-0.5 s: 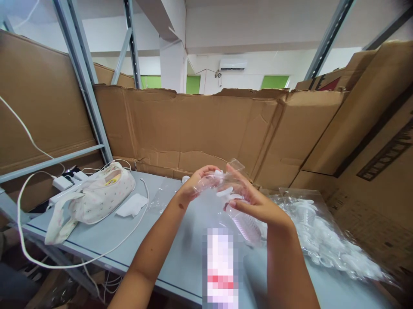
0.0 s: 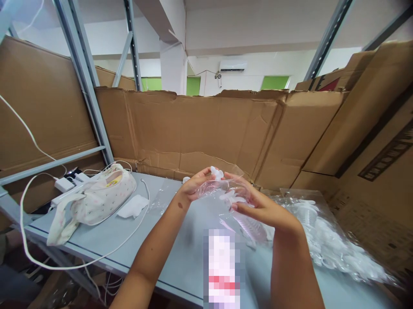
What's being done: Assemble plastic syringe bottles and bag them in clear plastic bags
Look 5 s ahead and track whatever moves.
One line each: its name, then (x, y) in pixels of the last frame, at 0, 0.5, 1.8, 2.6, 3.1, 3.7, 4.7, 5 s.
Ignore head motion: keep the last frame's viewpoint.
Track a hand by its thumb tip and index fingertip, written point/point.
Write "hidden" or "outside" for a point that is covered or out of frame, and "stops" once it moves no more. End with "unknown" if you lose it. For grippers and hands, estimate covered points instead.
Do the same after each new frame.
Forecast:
clear plastic bag with syringe bottle: (235, 206) (245, 207) (240, 199) (237, 191) (234, 182) (234, 168) (240, 171) (262, 165)
white plastic nozzle cap: (217, 173) (218, 175) (214, 180) (223, 181) (223, 185) (246, 157) (226, 187) (238, 193)
left hand: (217, 176)/(217, 174) (218, 178)/(217, 174) (217, 181)/(221, 179) (211, 173)/(212, 160) (223, 175)/(218, 172) (230, 182)/(226, 180) (223, 215)/(224, 211) (221, 206)/(222, 206)
right hand: (233, 204)/(225, 175) (238, 208)/(230, 178) (241, 196)/(231, 182) (242, 189)/(236, 174) (239, 184)/(232, 173) (237, 182)/(237, 162) (241, 190)/(247, 162) (255, 177)/(264, 160)

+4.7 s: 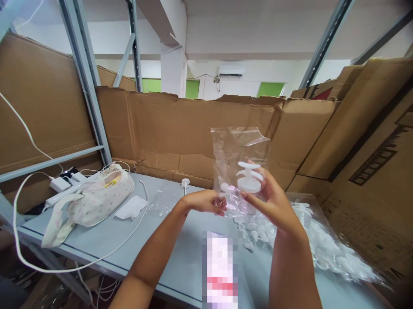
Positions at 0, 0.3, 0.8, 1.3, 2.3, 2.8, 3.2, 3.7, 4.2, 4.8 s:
clear plastic bag with syringe bottle: (240, 173) (261, 168) (281, 166) (282, 161) (281, 159) (282, 159) (281, 160) (254, 181) (234, 201) (233, 200)
white plastic nozzle cap: (226, 189) (238, 195) (248, 191) (247, 190) (248, 189) (250, 189) (248, 189) hidden hidden hidden
small round white cap: hidden hidden hidden hidden hidden (245, 237) (237, 213) (228, 184) (204, 177) hidden
left hand: (223, 216)/(223, 212) (220, 207)/(222, 208) (241, 242)/(244, 230) (253, 258)/(253, 245) (257, 271)/(263, 266) (250, 249)/(253, 241) (249, 257)/(251, 254) (228, 189)/(227, 185) (203, 179)/(208, 177) (207, 180)/(213, 172)
right hand: (241, 192)/(247, 165) (254, 179)/(263, 163) (276, 175)/(281, 164) (274, 174)/(279, 163) (273, 174)/(278, 163) (276, 174)/(282, 164) (275, 174)/(280, 165) (256, 195)/(253, 176) (242, 215)/(230, 193) (242, 213)/(231, 192)

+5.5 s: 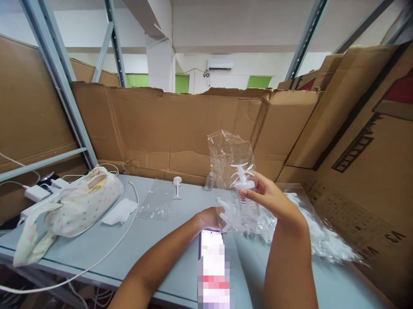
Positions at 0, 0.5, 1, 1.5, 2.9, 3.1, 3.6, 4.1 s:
clear plastic bag with syringe bottle: (236, 179) (235, 178) (236, 179) (229, 188) (210, 185) (213, 188) (208, 189) (205, 192)
small white plastic tip: hidden hidden (220, 206) (194, 158) hidden hidden hidden hidden
right hand: (239, 189)/(235, 174) (238, 188)/(234, 174) (239, 189)/(235, 174) (237, 203)/(226, 181) (236, 168)/(235, 167) (237, 167)/(247, 164) (233, 170)/(236, 158) (225, 176)/(224, 168)

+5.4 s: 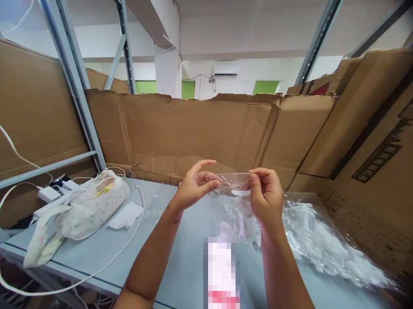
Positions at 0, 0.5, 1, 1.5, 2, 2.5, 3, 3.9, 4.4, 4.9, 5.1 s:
clear plastic bag with syringe bottle: (234, 204) (215, 201) (215, 197) (212, 189) (224, 200) (221, 201) (208, 184) (257, 206) (272, 214) stops
white syringe plunger: hidden hidden hidden hidden hidden hidden hidden (184, 186) (193, 189) (201, 180) (208, 178)
clear graduated syringe barrel: hidden hidden hidden hidden hidden hidden hidden (216, 187) (216, 187) (221, 182) (232, 173)
left hand: (221, 182)/(215, 164) (216, 177)/(213, 162) (210, 170)/(205, 159) (201, 165)/(199, 157) (208, 170)/(204, 172) (203, 169)/(203, 172) (190, 163)/(188, 166) (189, 196)/(185, 192) (193, 196)/(192, 191) (194, 188)/(199, 181) (204, 183)/(208, 181)
right hand: (252, 174)/(250, 175) (236, 184)/(234, 179) (233, 179)/(234, 182) (237, 179)/(237, 174) (242, 176)/(243, 179) (245, 177)/(245, 177) (211, 209)/(207, 191) unknown

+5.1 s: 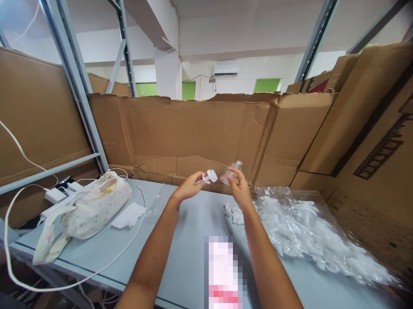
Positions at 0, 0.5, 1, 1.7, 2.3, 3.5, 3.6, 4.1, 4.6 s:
white syringe plunger: (208, 178) (219, 180) (214, 181) (212, 187) (214, 188) (228, 183) (230, 184) (248, 174) (267, 176)
clear graduated syringe barrel: (232, 173) (247, 173) (245, 178) (245, 189) (245, 189) (197, 167) (203, 167) (223, 163) (241, 166)
left hand: (204, 183)/(208, 180) (215, 183)/(219, 183) (209, 186)/(216, 186) (229, 203)/(224, 178) (230, 199)/(221, 181) (217, 176)/(217, 169) (220, 177)/(225, 175) (243, 212)/(241, 200) unknown
right hand: (228, 175)/(228, 167) (240, 179)/(258, 161) (250, 181)/(259, 171) (249, 197)/(247, 182) (243, 193)/(244, 180) (229, 189)/(225, 177) (227, 189)/(223, 176) (250, 171)/(247, 172) (271, 169)/(269, 174)

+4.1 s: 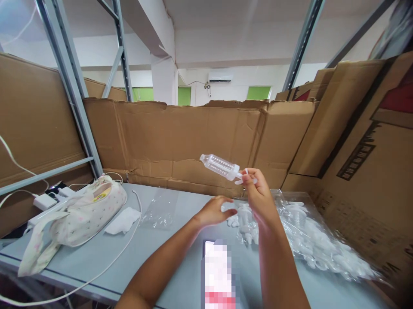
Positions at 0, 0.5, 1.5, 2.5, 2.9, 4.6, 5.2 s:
white syringe plunger: (241, 176) (259, 177) (289, 195) (303, 205) (306, 208) (318, 214) (304, 200)
clear graduated syringe barrel: (218, 166) (234, 169) (246, 190) (254, 198) (256, 200) (262, 205) (257, 196)
small white nozzle tip: hidden hidden (216, 185) (214, 192) (216, 193) (216, 194) (221, 192)
right hand: (243, 173)/(241, 174) (262, 171)/(261, 175) (275, 180)/(284, 193) (283, 191)/(295, 199) (285, 196)/(299, 206) (290, 198)/(310, 217) (285, 183)/(295, 194)

